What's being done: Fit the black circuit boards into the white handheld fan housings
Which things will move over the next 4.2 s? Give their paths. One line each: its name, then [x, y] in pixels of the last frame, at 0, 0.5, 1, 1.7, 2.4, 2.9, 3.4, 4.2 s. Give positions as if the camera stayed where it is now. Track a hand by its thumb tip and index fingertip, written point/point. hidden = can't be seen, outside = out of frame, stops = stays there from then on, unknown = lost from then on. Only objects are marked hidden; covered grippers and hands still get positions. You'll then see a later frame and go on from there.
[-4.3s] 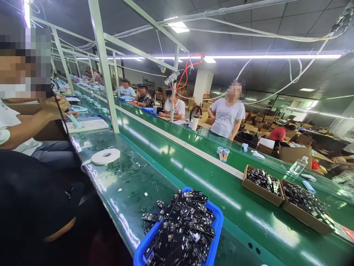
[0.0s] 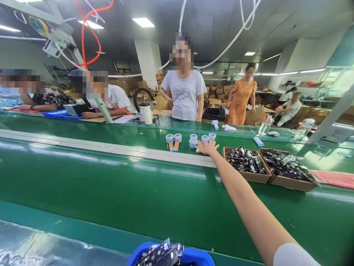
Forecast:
pair of white fan housings: [208, 140] [207, 150] stops
right hand: [199, 150]/[204, 143] [209, 229]/[209, 217] outside unknown

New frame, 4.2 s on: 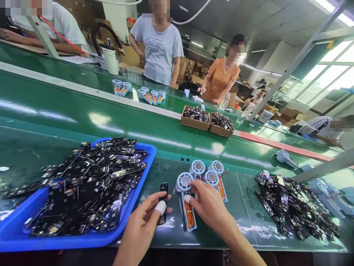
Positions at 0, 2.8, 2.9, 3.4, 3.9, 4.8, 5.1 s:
white fan housing with orange battery: [187, 198] [182, 198] [182, 198] [182, 198] [182, 198] [169, 208] [163, 211]
black circuit board: [163, 200] hidden [168, 212] [168, 212] [169, 211] [158, 214] [157, 215]
right hand: [191, 196]/[186, 189] [180, 211]/[173, 216] [180, 210]/[172, 216] [177, 208]/[171, 214] [177, 209]/[168, 211] [184, 215]/[174, 205] [177, 208]/[169, 214]

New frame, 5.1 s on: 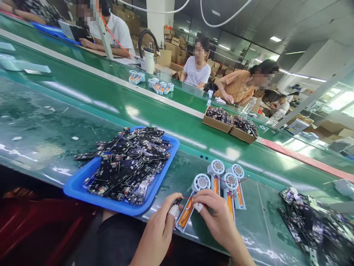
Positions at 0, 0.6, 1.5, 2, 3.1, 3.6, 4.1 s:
black circuit board: [176, 203] [182, 197] [186, 198] [174, 206] [179, 209] stops
left hand: [171, 209]/[180, 196] [180, 206]/[187, 205] [178, 209]/[188, 201] [177, 207]/[183, 195] [178, 208]/[186, 199] [178, 212]/[185, 200] [178, 211]/[186, 202]
right hand: [197, 202]/[189, 205] [191, 202]/[182, 202] [192, 201]/[186, 203] [195, 207]/[186, 197] stops

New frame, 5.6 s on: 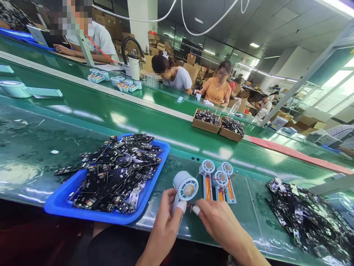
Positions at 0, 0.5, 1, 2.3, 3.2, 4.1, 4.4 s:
white fan housing with orange battery: [184, 195] [187, 206] [185, 195] [175, 182] stops
white fan housing with orange battery: [207, 178] [207, 178] [207, 178] [207, 178] [205, 204] [200, 209] [200, 209]
black circuit board: [189, 208] [192, 212] [194, 211] [169, 189] stops
black circuit board: hidden hidden hidden hidden [174, 206] [181, 208] [177, 210]
left hand: [182, 199]/[180, 193] [187, 210]/[185, 197] [182, 201]/[181, 193] [149, 158]/[151, 164] [181, 208]/[179, 203] [191, 209]/[187, 215] [178, 213]/[182, 212]
right hand: [196, 208]/[194, 214] [193, 207]/[196, 232] [193, 220]/[192, 202] [208, 202]/[203, 188] [206, 205]/[197, 205] [198, 212]/[190, 212] [198, 210]/[194, 217]

